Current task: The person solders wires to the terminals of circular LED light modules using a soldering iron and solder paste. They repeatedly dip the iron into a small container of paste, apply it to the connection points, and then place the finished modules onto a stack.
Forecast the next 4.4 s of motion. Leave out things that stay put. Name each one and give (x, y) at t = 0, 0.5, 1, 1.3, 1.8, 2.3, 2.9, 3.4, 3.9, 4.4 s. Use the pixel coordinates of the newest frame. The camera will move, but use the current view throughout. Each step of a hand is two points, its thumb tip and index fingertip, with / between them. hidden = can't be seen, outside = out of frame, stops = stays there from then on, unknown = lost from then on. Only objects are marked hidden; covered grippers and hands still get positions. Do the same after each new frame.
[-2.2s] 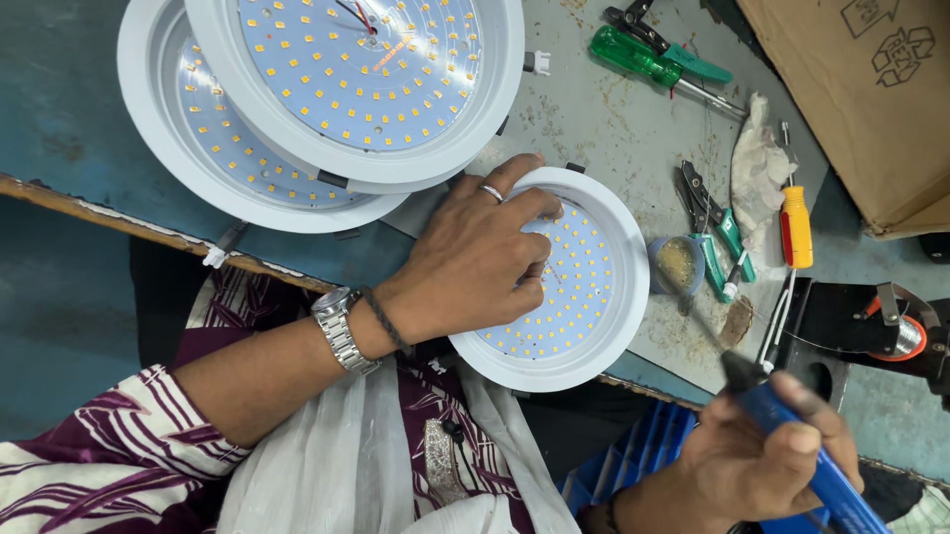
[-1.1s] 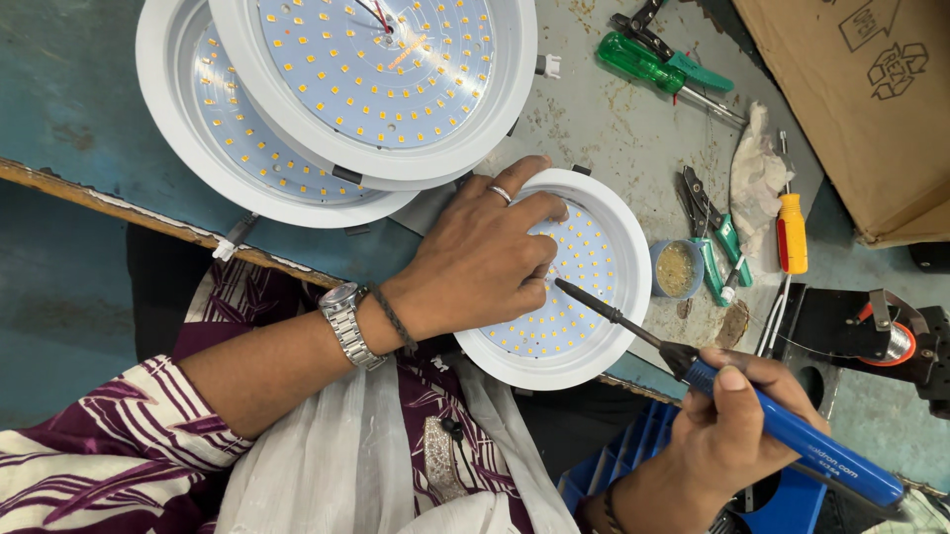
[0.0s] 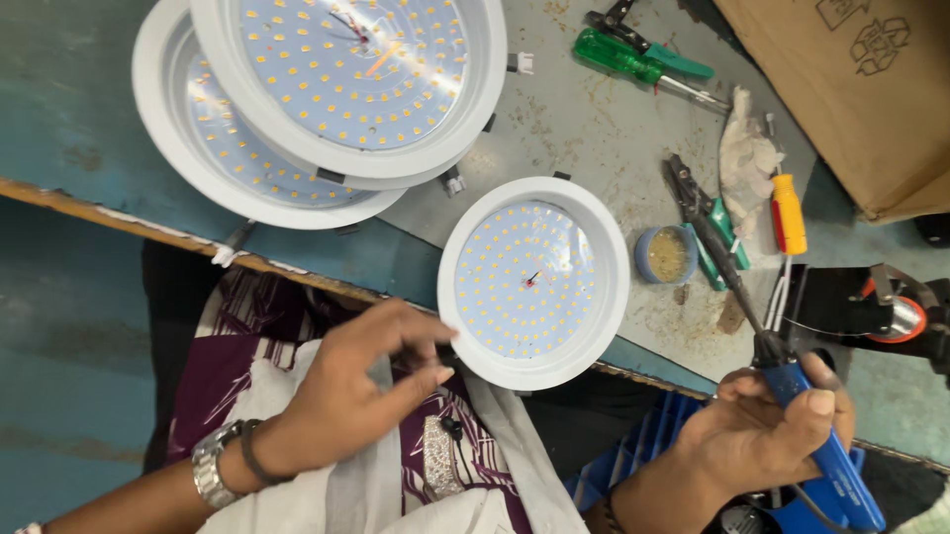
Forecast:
blue-handled soldering iron: (781, 374) (738, 364) (683, 313) (718, 328) (682, 302) (636, 315) (589, 298) (606, 311) (610, 343) (732, 338)
round white LED light module: (533, 283) (533, 283) (533, 283) (533, 283) (515, 259) (512, 259) (495, 275) (499, 272) (508, 283) (504, 293)
left hand: (444, 366)/(455, 326) (455, 330)/(460, 286) (411, 338)/(411, 356) (459, 329)/(442, 333) (559, 185)/(565, 164) (508, 256)/(517, 246) (480, 291)/(480, 284) (442, 267)/(489, 248) (498, 310)/(497, 302) (510, 307)/(497, 295)
right hand: (823, 403)/(804, 370) (771, 394)/(758, 363) (698, 357)/(699, 314) (732, 372)/(733, 326) (685, 346)/(696, 294) (633, 360)/(644, 314) (558, 333)/(584, 300) (562, 349)/(598, 319) (577, 383)/(608, 348) (685, 357)/(729, 337)

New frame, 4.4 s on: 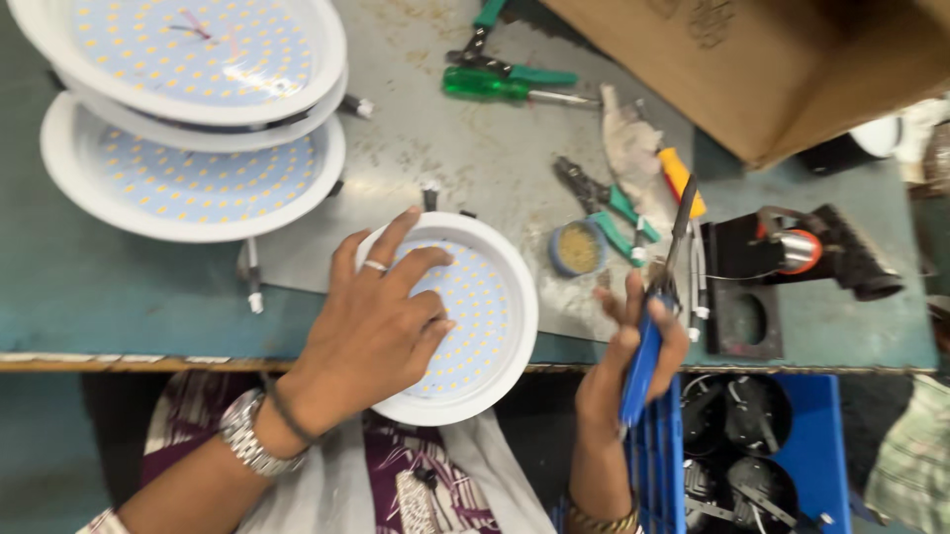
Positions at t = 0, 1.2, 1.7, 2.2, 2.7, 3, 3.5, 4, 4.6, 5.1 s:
blue-handled soldering iron: (656, 304) (568, 272) (555, 272) (549, 273) (546, 273) (548, 274) (683, 234) (657, 275) (543, 375) (551, 386)
round white LED light module: (442, 317) (458, 305) (461, 303) (460, 302) (463, 301) (461, 305) (458, 306) (450, 305) stops
small blue solder paste cup: (576, 249) (504, 321) (494, 316) (483, 312) (481, 310) (485, 311) (593, 256) (573, 244) stops
right hand: (620, 332)/(655, 303) (499, 359)/(554, 296) (491, 355)/(537, 300) (478, 350)/(527, 302) (473, 346)/(521, 301) (477, 346)/(528, 302) (569, 281)/(660, 258) (565, 330)/(648, 284) (458, 421)/(527, 397) (463, 433)/(534, 410)

